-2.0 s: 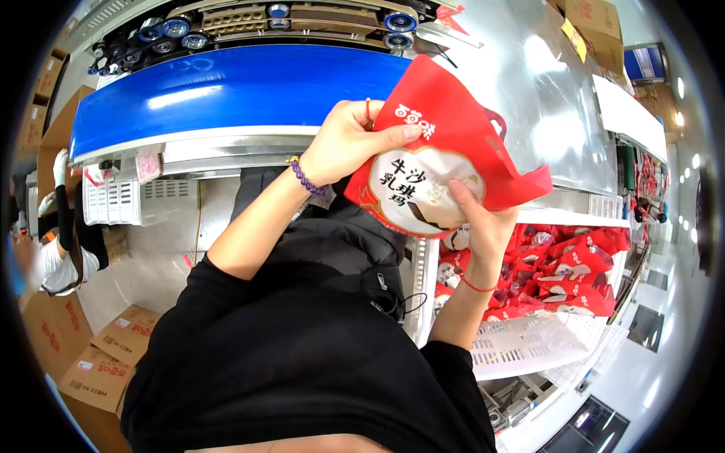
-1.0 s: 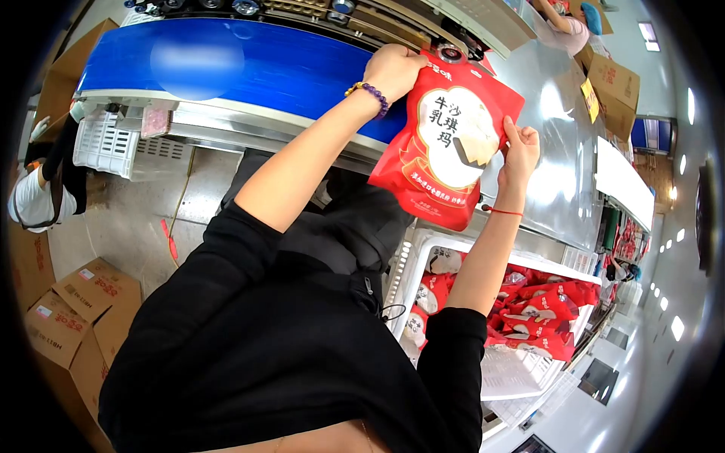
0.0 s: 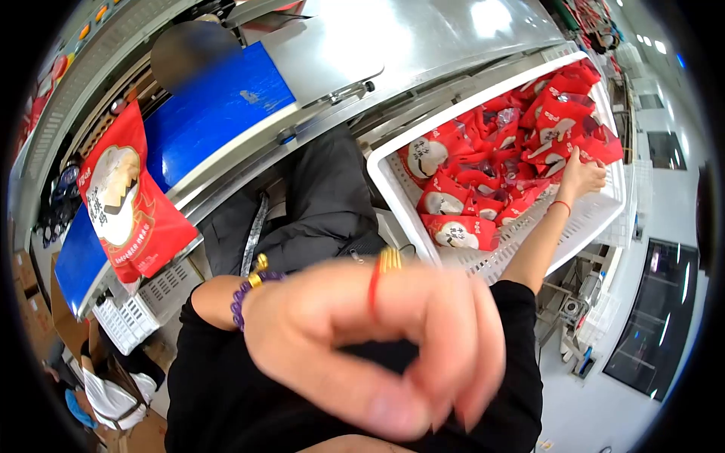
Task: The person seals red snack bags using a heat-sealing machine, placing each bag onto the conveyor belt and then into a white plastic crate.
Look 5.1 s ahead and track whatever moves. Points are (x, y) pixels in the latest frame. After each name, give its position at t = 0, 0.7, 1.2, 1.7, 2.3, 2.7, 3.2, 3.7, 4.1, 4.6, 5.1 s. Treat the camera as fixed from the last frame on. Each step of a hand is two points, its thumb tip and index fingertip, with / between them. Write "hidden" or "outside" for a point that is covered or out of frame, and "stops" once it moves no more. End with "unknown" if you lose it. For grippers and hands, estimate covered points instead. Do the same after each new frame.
red snack bag: (580, 147) (466, 158) (297, 95) (343, 72) (289, 81) (240, 103) (240, 103) (240, 103) (240, 103) (240, 103) hidden
red snack bag: hidden hidden hidden hidden hidden hidden (556, 139) (441, 151) (331, 114) (343, 73) (311, 74)
left hand: (394, 374)/(405, 391) (355, 151)/(345, 92) (297, 101)/(301, 91) (297, 36)/(296, 45) (225, 64)/(233, 74) (227, 110)/(240, 118) (365, 114)/(367, 128) (380, 129)/(371, 73) (306, 108)/(305, 100) (286, 41)/(289, 45) (232, 55)/(242, 65)
right hand: (579, 145)/(593, 157) (541, 131)/(539, 128) (388, 54)/(386, 63) (394, 23)/(383, 28) (323, 19)/(344, 20) (322, 28)/(332, 23) (565, 134)/(572, 138) (478, 140)/(476, 118) (347, 120)/(347, 96) (392, 22)/(377, 27) (334, 14)/(351, 13)

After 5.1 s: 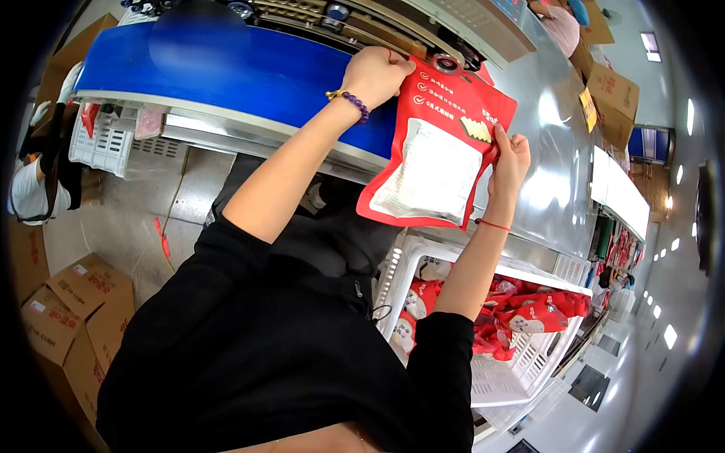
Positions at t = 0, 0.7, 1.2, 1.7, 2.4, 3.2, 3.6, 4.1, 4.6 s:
red snack bag: (439, 147) (146, 56) (146, 56) (146, 56) (146, 56) hidden hidden hidden hidden
red snack bag: hidden hidden (535, 332) (458, 322) (488, 198) (390, 115) (370, 112) stops
red snack bag: hidden hidden hidden hidden hidden hidden (567, 308) (550, 316) (435, 238)
left hand: (411, 60)/(404, 75) (424, 181)/(422, 194) (432, 201)/(427, 213) (427, 230)/(453, 189) (454, 103)/(446, 114) (322, 27)/(322, 33) outside (534, 382)/(508, 434) (457, 214)/(470, 183)
right hand: (501, 124)/(511, 138) (553, 267)/(558, 278) (540, 341)/(540, 341) (505, 279)/(516, 240) (523, 172)/(520, 166) (473, 92)/(478, 100) (557, 296)/(562, 306) (557, 319)/(560, 325) (524, 265)/(540, 240)

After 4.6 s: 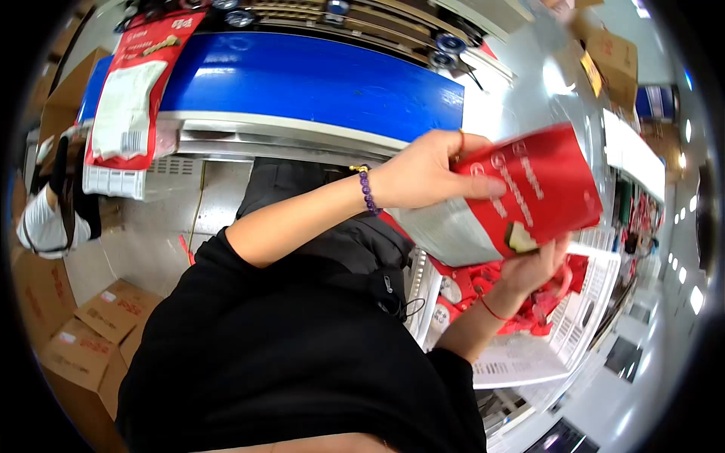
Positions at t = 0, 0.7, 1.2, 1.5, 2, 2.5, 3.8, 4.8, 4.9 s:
red snack bag: (498, 204) (514, 157) (438, 122) (357, 97) (465, 114) (436, 125) (336, 103) (336, 103) hidden
red snack bag: hidden hidden hidden hidden hidden hidden (523, 189) (451, 139) (440, 133)
left hand: (498, 190)/(503, 164) (470, 84)/(463, 91) (405, 51)/(394, 57) (375, 51)/(371, 60) (445, 63)/(436, 75) (353, 57)/(348, 75) (511, 161)/(511, 146) (425, 72)/(411, 77) (400, 70)/(389, 73)
right hand: (553, 230)/(563, 207) (541, 140)/(548, 147) (502, 107)/(515, 123) (493, 110)/(509, 128) (531, 120)/(541, 130) (485, 90)/(492, 97) (541, 204)/(554, 187) (535, 140)/(534, 141) (555, 195)/(554, 195)

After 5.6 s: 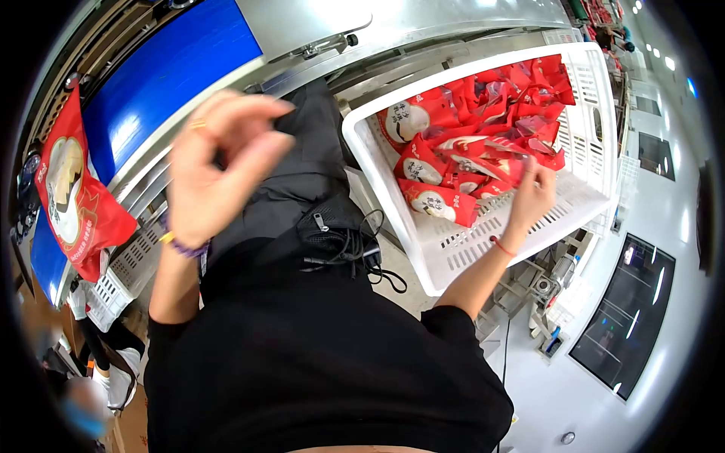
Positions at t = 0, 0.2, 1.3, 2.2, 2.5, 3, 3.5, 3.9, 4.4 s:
red snack bag: (493, 155) (488, 151) (287, 35) (142, 123) (142, 123) (142, 123) (142, 123) (142, 123) hidden
red snack bag: (437, 204) (437, 204) (437, 204) (437, 204) (422, 202) (427, 200) (362, 189) (252, 72) (246, 39)
left hand: (278, 143)/(276, 109) (392, 180)/(395, 100) (232, 10)/(238, 18) (106, 139)/(128, 128) (211, 138)/(222, 142) (272, 162)/(276, 160) (337, 191)/(339, 162) (198, 84)/(217, 70) (197, 8)/(207, 15)
right hand: (531, 155)/(529, 166) (565, 168)/(554, 185) outside (430, 187)/(432, 178) (440, 177)/(442, 175) (442, 201)/(450, 191) (452, 180)/(365, 104) (338, 35)/(332, 22) outside

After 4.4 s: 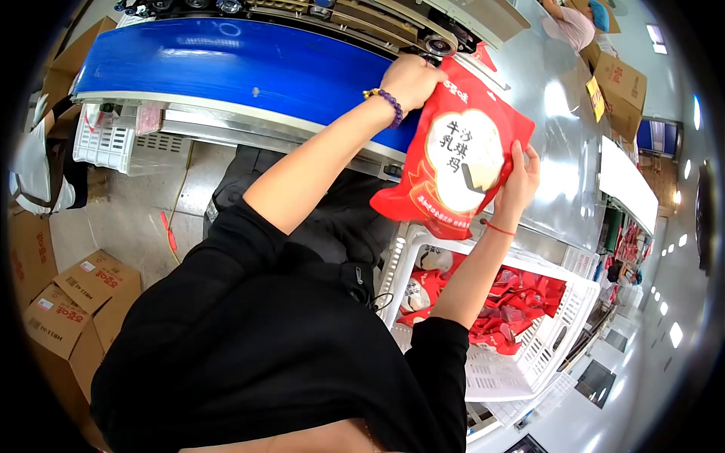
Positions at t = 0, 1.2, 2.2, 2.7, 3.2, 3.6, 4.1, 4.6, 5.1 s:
red snack bag: (459, 153) (246, 76) (246, 76) (246, 76) hidden hidden hidden hidden hidden
red snack bag: hidden (452, 324) (526, 230) (523, 205) (497, 185) (449, 170) stops
red snack bag: hidden hidden hidden hidden hidden hidden (500, 296) (536, 256) (540, 230)
left hand: (443, 73)/(438, 83) (439, 149)/(436, 157) (518, 200)/(514, 195) (518, 148)/(509, 148) (480, 105)/(460, 107) (517, 200)/(509, 203) (499, 278)/(514, 256) (530, 257)/(537, 242) (544, 207)/(534, 203)
right hand: (518, 140)/(517, 139) (469, 330)/(472, 329) (536, 232)/(537, 219) (552, 190)/(547, 185) (536, 149)/(536, 151) (514, 289)/(510, 292) (507, 298)/(502, 297) (559, 275)/(562, 270) (556, 235)/(556, 231)

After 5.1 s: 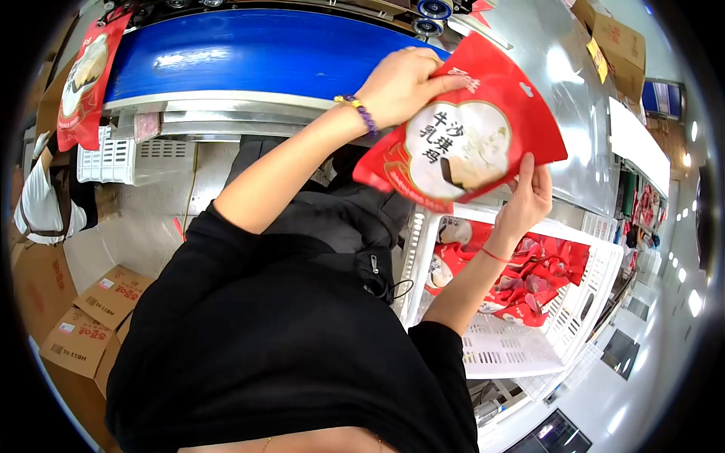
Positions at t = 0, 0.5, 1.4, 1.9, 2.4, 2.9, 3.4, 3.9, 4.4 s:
red snack bag: (464, 134) (438, 95) (198, 66) (198, 66) (198, 66) (198, 66) hidden hidden hidden
red snack bag: (442, 272) (442, 272) (442, 272) (458, 262) (507, 206) (515, 158) (513, 146) (514, 145) (431, 104)
left hand: (463, 79)/(444, 84) (406, 20)/(398, 27) (477, 160)/(467, 171) (467, 198)/(472, 183) (516, 197)/(520, 190) (522, 122)/(510, 123) (519, 104)/(511, 111) (574, 152)/(561, 152) unknown
right hand: (531, 155)/(531, 148) (509, 76)/(523, 88) (478, 267)/(466, 281) (468, 268)/(476, 272) (533, 239)/(550, 213) (561, 167)/(563, 163) (563, 137)/(569, 141) (578, 172)/(578, 169) unknown

